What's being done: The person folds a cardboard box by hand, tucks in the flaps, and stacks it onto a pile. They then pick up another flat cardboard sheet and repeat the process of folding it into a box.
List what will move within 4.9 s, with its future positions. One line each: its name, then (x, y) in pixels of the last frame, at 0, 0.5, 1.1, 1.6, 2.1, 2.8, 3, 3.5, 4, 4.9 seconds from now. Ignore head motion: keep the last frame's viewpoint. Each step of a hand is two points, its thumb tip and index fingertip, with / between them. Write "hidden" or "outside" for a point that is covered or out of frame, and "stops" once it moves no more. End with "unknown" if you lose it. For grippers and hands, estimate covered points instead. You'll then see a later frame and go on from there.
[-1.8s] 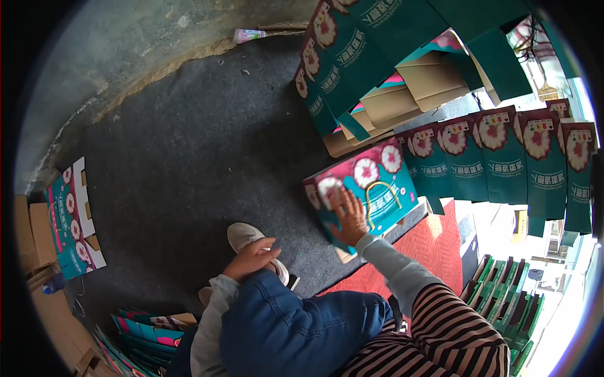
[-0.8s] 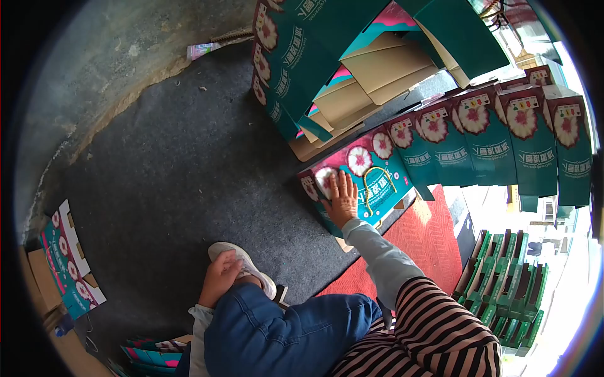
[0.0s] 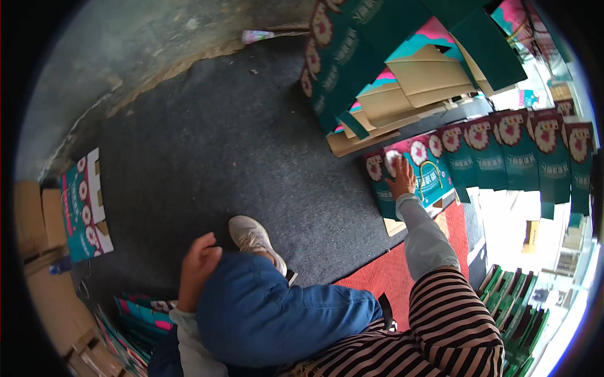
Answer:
teal and pink cardboard gift box: (411, 176) (416, 269) stops
teal and pink cardboard gift box: hidden hidden outside outside outside (160, 374) (169, 362) (166, 342) (158, 344) (153, 351)
left hand: (218, 251)/(211, 235) outside outside outside unknown
right hand: (387, 180)/(399, 156) (343, 213)/(336, 198) (286, 204)/(280, 194) (255, 155)/(242, 141) outside (199, 354)/(192, 332) (223, 344)/(214, 329) (223, 296)/(214, 280) (223, 326)/(201, 316) unknown

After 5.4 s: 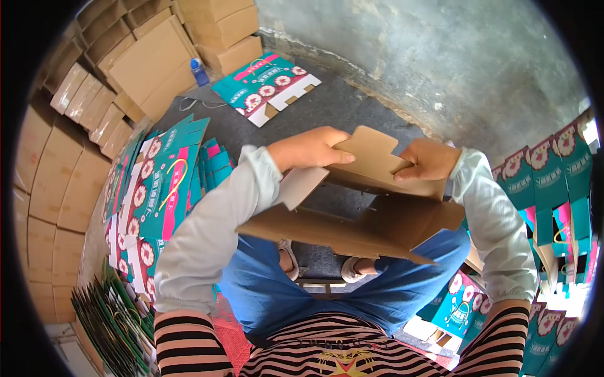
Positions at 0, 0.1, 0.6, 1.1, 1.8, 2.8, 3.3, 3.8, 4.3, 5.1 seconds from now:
teal and pink cardboard gift box: (354, 203) (347, 196) (341, 160) (354, 164) (355, 169) (378, 181) (379, 177) (374, 181) (375, 185) (342, 183)
left hand: (353, 159)/(351, 154) (341, 124)/(341, 123) (337, 157)/(308, 138) (329, 183)/(324, 152) (357, 230)/(349, 207) (370, 220)/(362, 215) (367, 223)/(365, 211) (352, 231)/(355, 211) (346, 219)/(338, 216) (324, 225)/(315, 206)
right hand: (398, 181)/(405, 171) (391, 177)/(399, 172) (365, 173)/(360, 178) (380, 170)/(383, 174) (387, 149)/(403, 125) (379, 228)/(384, 211) (397, 121)/(399, 110) (374, 139)/(380, 124) (388, 150)/(396, 138) (378, 171)/(384, 149)

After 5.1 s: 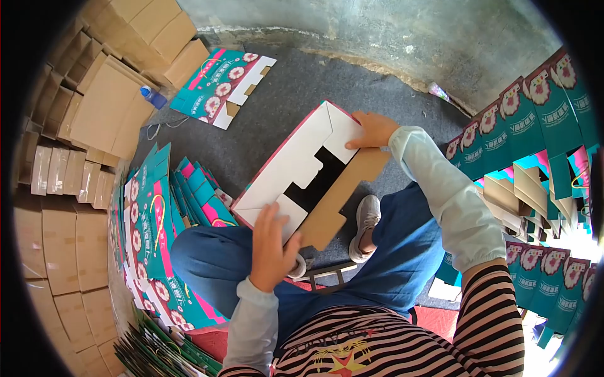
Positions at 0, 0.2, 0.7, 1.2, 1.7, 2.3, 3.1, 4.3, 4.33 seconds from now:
teal and pink cardboard gift box: (310, 177) (309, 177) (296, 167) (298, 168) (297, 169) (303, 172) (313, 175) stops
left hand: (298, 234)/(282, 216) (313, 241)/(294, 215) (293, 222)/(269, 203) (307, 221)/(286, 196) (307, 220)/(289, 198) (238, 200)/(259, 193) (237, 210)/(252, 198) (262, 165)/(243, 170) (263, 166)/(243, 170)
right hand: (350, 147)/(354, 119) (348, 144)/(353, 120) (347, 145)/(349, 128) (337, 182)/(315, 144) (337, 182)/(320, 154) (349, 99)/(344, 120) (383, 119)/(370, 129) (355, 157)/(351, 139) (356, 156)/(352, 139)

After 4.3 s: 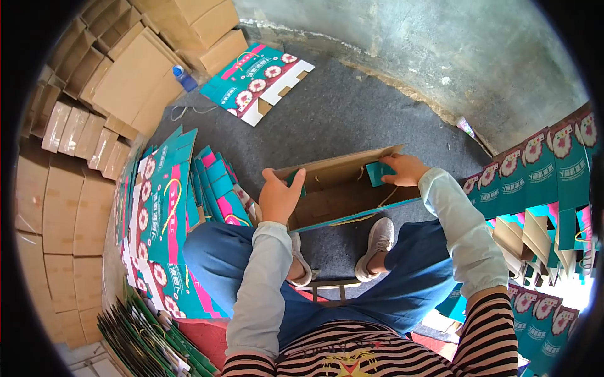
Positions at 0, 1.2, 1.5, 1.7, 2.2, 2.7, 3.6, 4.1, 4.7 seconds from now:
teal and pink cardboard gift box: (340, 190) (345, 199) (347, 196) (351, 200) (353, 198) (341, 201) (344, 198) stops
left hand: (296, 174)/(274, 174) (289, 213)/(289, 196) (291, 215)/(293, 196) (293, 218)/(294, 197) (282, 229)/(275, 210) (303, 217)/(295, 208) (310, 221)/(284, 190) (309, 222)/(284, 189) (303, 215)/(275, 189)
right hand: (385, 180)/(383, 162) (393, 175)/(391, 171) (390, 177)/(390, 174) (398, 151)/(398, 155) (392, 179)/(389, 159) (385, 188)/(372, 158) (390, 171)/(389, 148) (387, 196)/(396, 189) (389, 194)/(399, 179)

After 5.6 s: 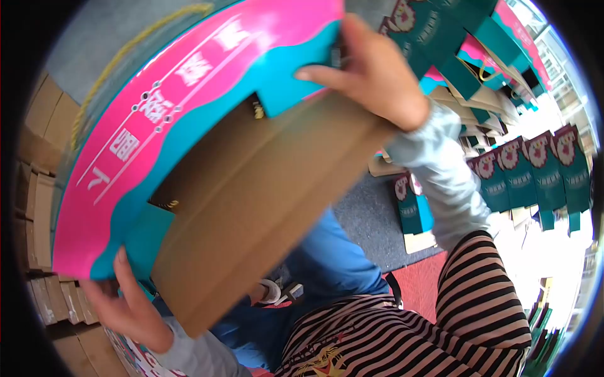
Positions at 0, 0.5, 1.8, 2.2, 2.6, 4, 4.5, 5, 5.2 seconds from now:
teal and pink cardboard gift box: (222, 156) (457, 225) (455, 193) (446, 200) (446, 211) stops
teal and pink cardboard gift box: (129, 306) (129, 306) (129, 306) (129, 306) (136, 324) (173, 201) (222, 211) (230, 205) (224, 194)
left hand: (116, 252)/(99, 247) (431, 281)/(428, 250) (421, 252)/(421, 228) (324, 282)/(308, 254) (169, 351)/(167, 357) (168, 278)/(152, 261) (258, 234)/(221, 218) (247, 214)/(226, 204) (242, 224)/(211, 212)
right hand: (306, 77)/(331, 35) (493, 259)/(509, 243) (436, 222)/(451, 203) (440, 219)/(447, 199) (348, 191)/(340, 172) (163, 177)/(167, 179) (208, 175)/(211, 182) (224, 165)/(226, 171) (231, 136)/(230, 142)

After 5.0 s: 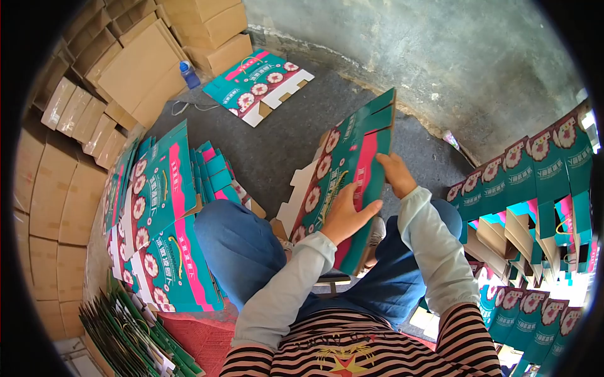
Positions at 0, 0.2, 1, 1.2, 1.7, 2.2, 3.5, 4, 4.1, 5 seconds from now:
teal and pink cardboard gift box: (340, 184) (345, 172) (346, 158) (332, 177) (316, 191) (397, 150) (358, 173) (361, 165) (357, 161) (359, 170)
left hand: (379, 204)/(355, 183) (371, 209)/(346, 180) (345, 247)/(327, 226) (337, 206)/(330, 195) (303, 201)/(303, 187) (326, 232)/(338, 217) (337, 136)/(330, 128) (368, 143)/(351, 152) (359, 137)/(347, 147) (364, 140)/(359, 136)
right hand: (377, 154)/(370, 158) (401, 140)/(393, 142) (399, 170)/(392, 164) (377, 200)/(371, 190) (366, 261)/(369, 233) (511, 150)/(458, 134) (425, 164)/(416, 157) (424, 141)/(419, 133) (434, 145)/(432, 137) (399, 164)/(398, 155)

